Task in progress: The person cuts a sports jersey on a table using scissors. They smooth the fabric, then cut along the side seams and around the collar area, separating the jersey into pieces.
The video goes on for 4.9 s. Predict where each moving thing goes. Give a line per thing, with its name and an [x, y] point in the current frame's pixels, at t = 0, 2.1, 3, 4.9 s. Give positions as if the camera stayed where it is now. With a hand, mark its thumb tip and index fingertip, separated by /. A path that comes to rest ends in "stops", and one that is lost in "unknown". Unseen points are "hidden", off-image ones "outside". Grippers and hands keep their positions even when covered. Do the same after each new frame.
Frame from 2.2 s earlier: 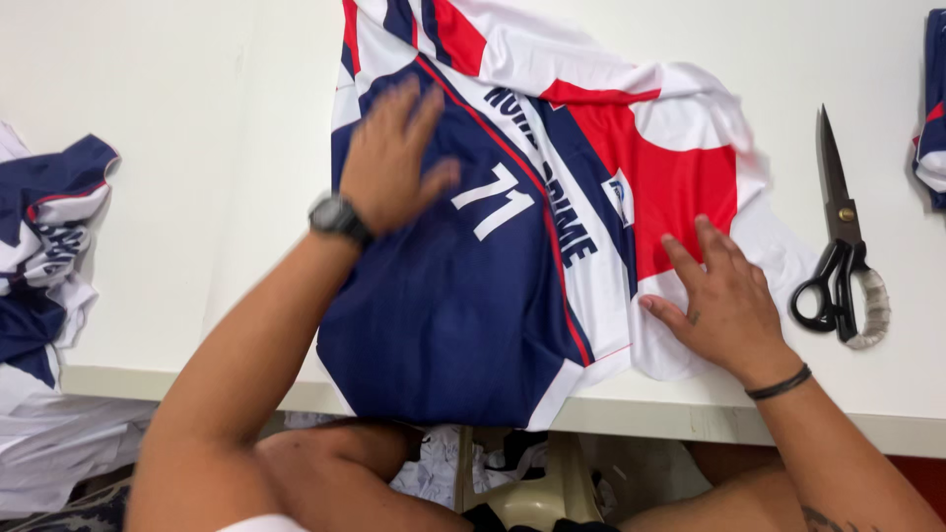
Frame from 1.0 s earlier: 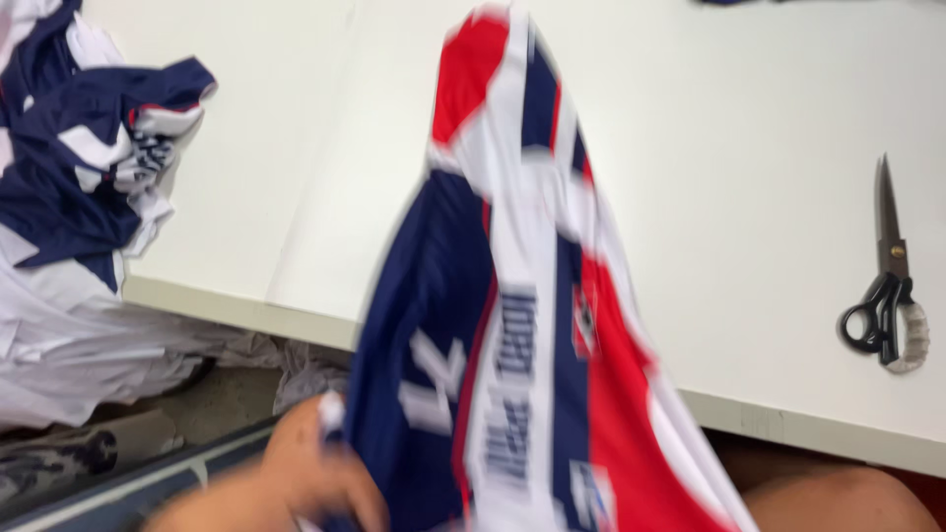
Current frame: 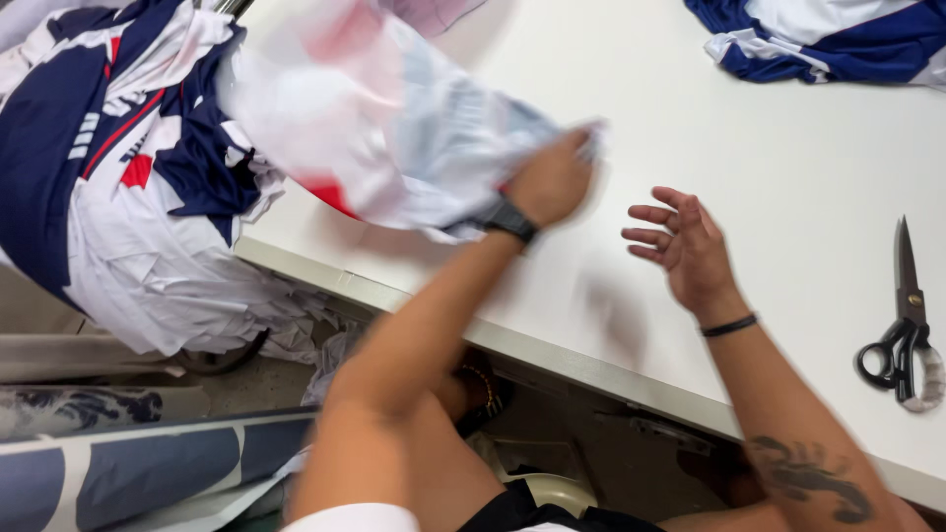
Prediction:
navy, red and white printed jersey fabric: [406, 133] [585, 127] [610, 141] [555, 209]
left hand: [588, 151]/[586, 119] [644, 62]/outside [462, 227]/[473, 188] [497, 93]/[481, 52]
right hand: [697, 201]/[660, 198] [762, 256]/[839, 250] [702, 326]/[728, 299] unknown

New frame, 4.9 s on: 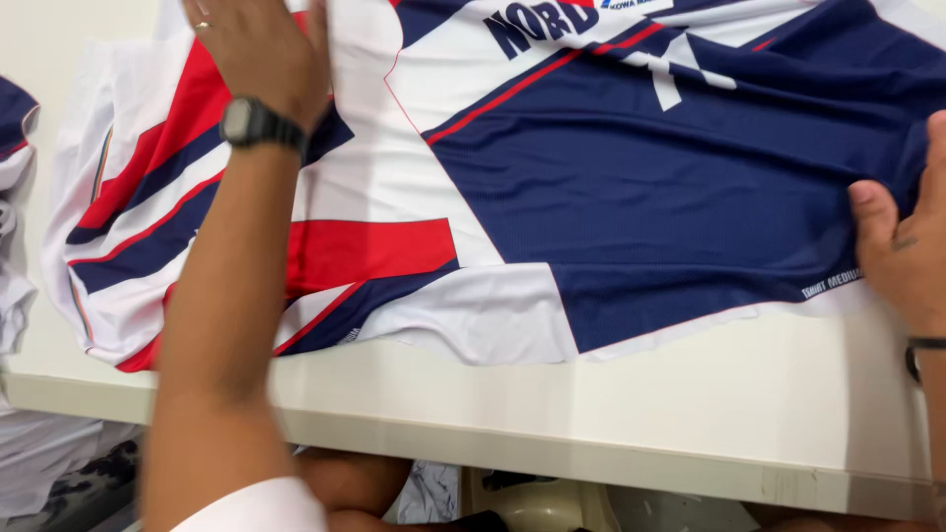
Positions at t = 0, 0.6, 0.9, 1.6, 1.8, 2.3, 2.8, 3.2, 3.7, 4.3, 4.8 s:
navy, red and white printed jersey fabric: [473, 170] [464, 267] stops
large black-handled scissors: hidden [930, 216] [935, 200] [886, 522] outside outside outside [641, 525] [644, 514] [645, 515] [651, 518]
left hand: [332, 36]/outside [506, 418]/[505, 385] [540, 405]/[524, 385] [559, 430]/[551, 412] [569, 438]/[560, 426] [571, 440]/[563, 438] [569, 437]/[561, 436] [570, 440]/[561, 439] [570, 437]/[562, 435] [566, 449]/[560, 430] [570, 445]/[553, 429]

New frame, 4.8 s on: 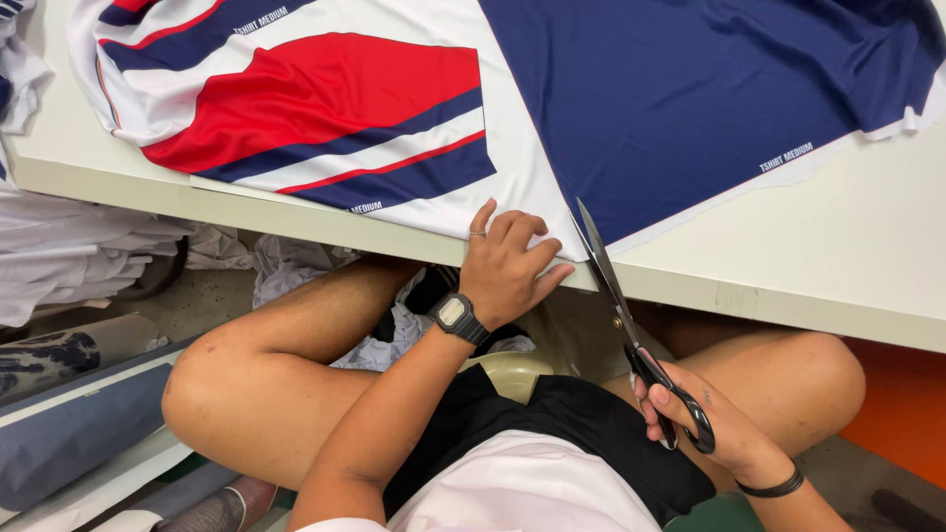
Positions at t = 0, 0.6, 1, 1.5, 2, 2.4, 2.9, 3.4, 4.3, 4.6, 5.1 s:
large black-handled scissors: [628, 325] [610, 281] [606, 273] [609, 272] [604, 255] [594, 237] [590, 233] [575, 190] [565, 176] [547, 138] [543, 134]
left hand: [566, 265]/[554, 249] [563, 258]/[551, 254] [565, 256]/[553, 252] [564, 257]/[554, 251] [528, 192]/[467, 101] [522, 191]/[462, 106] [521, 190]/[459, 104] stops
right hand: [653, 384]/[641, 396] [623, 333]/[624, 350] [618, 325]/[627, 349] [614, 329]/[635, 352] [626, 294]/[626, 327] [613, 273]/[617, 305] [598, 280]/[622, 307] [593, 223]/[597, 260] [578, 206]/[593, 244] [564, 161]/[574, 207] [549, 168]/[576, 202]

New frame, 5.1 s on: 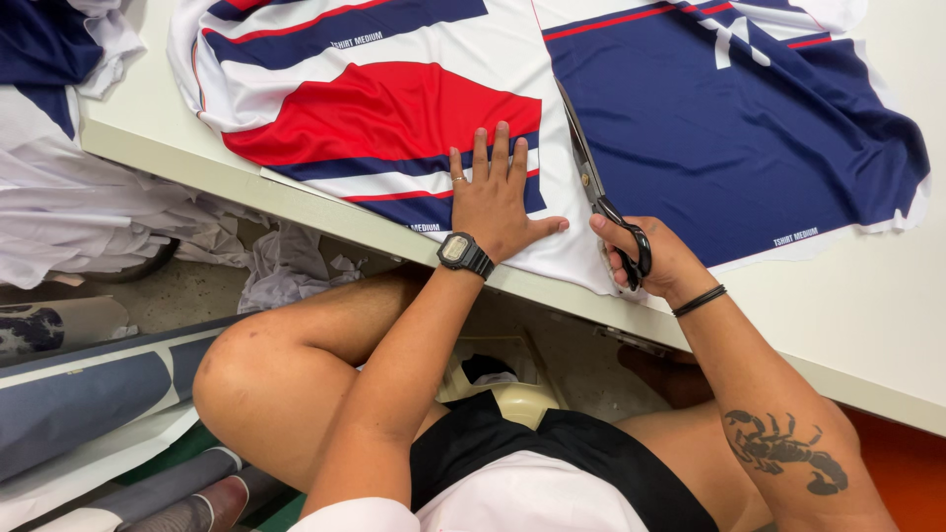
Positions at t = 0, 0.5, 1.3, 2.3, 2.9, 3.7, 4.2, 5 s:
navy, red and white printed jersey fabric: [551, 103] [551, 103] [551, 103] [551, 103] [551, 103] [551, 103] [588, 110] [645, 122]
large black-handled scissors: [594, 185] [587, 144] [574, 125] [568, 86] [558, 52] [665, 168] [735, 179] [834, 193]
left hand: [568, 229]/[518, 139] [567, 227]/[518, 136] [546, 131]/[488, 55] [532, 123]/[479, 49] [533, 122]/[480, 48] [522, 123]/[476, 51] outside/[695, 396] [636, 163]/[645, 102]
right hand: [597, 215]/[612, 249] [596, 164]/[600, 211] [584, 139]/[590, 190] [573, 89]/[581, 144] [560, 54]/[574, 110] [658, 229]/[699, 191] unknown

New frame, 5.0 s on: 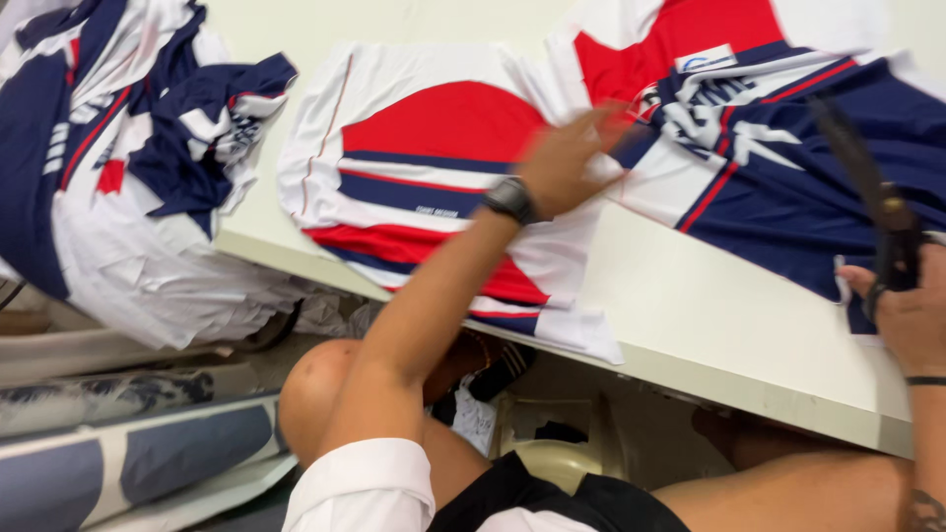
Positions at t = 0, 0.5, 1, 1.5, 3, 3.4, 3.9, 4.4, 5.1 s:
navy, red and white printed jersey fabric: [613, 170] [599, 174] [602, 177] [597, 176] [584, 191] stops
large black-handled scissors: [887, 210] [847, 198] [853, 207] [925, 159] [652, 282] [650, 280] [664, 281] [675, 279] [688, 258]
left hand: [611, 204]/[612, 155] [500, 212]/[461, 201] [528, 182]/[498, 173] [659, 50]/outside [580, 253]/[580, 189] [580, 253]/[579, 189] [577, 253]/[575, 191] [572, 252]/[572, 188] [614, 212]/[605, 210]
right hand: [820, 290]/[882, 296] [810, 263]/[865, 277] [809, 268]/[867, 273] [874, 230]/[940, 229] [660, 308]/[653, 342] [656, 306]/[654, 342] [671, 310]/[682, 346] [684, 311]/[701, 343] [713, 280]/[720, 320]

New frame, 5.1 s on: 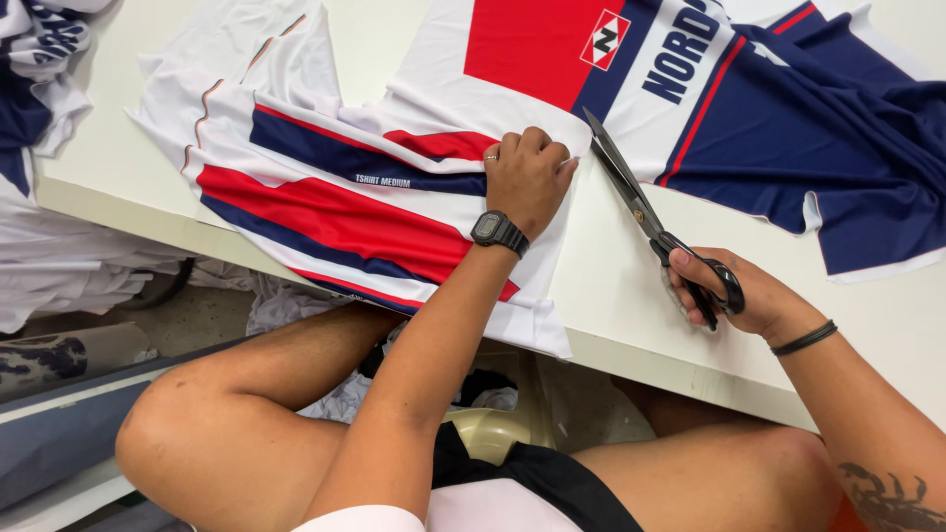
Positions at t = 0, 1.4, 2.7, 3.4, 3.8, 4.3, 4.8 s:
navy, red and white printed jersey fabric: [544, 136] [544, 136] [544, 136] [577, 148] [580, 200] [559, 199] [559, 199]
large black-handled scissors: [650, 222] [674, 192] [829, 122] [867, 285] [690, 278] [635, 315] [626, 286]
left hand: [573, 165]/[563, 163] [574, 140]/[532, 72] [574, 137]/[532, 68] [624, 12]/outside [497, 206]/[460, 129] [535, 214]/[490, 150] [528, 199]/[462, 136]
right hand: [675, 248]/[677, 289] [693, 224]/[734, 251] [827, 198]/[851, 189] [789, 358]/[865, 347] [701, 352]/[694, 351] [670, 362]/[663, 381] [653, 325]/[653, 349]

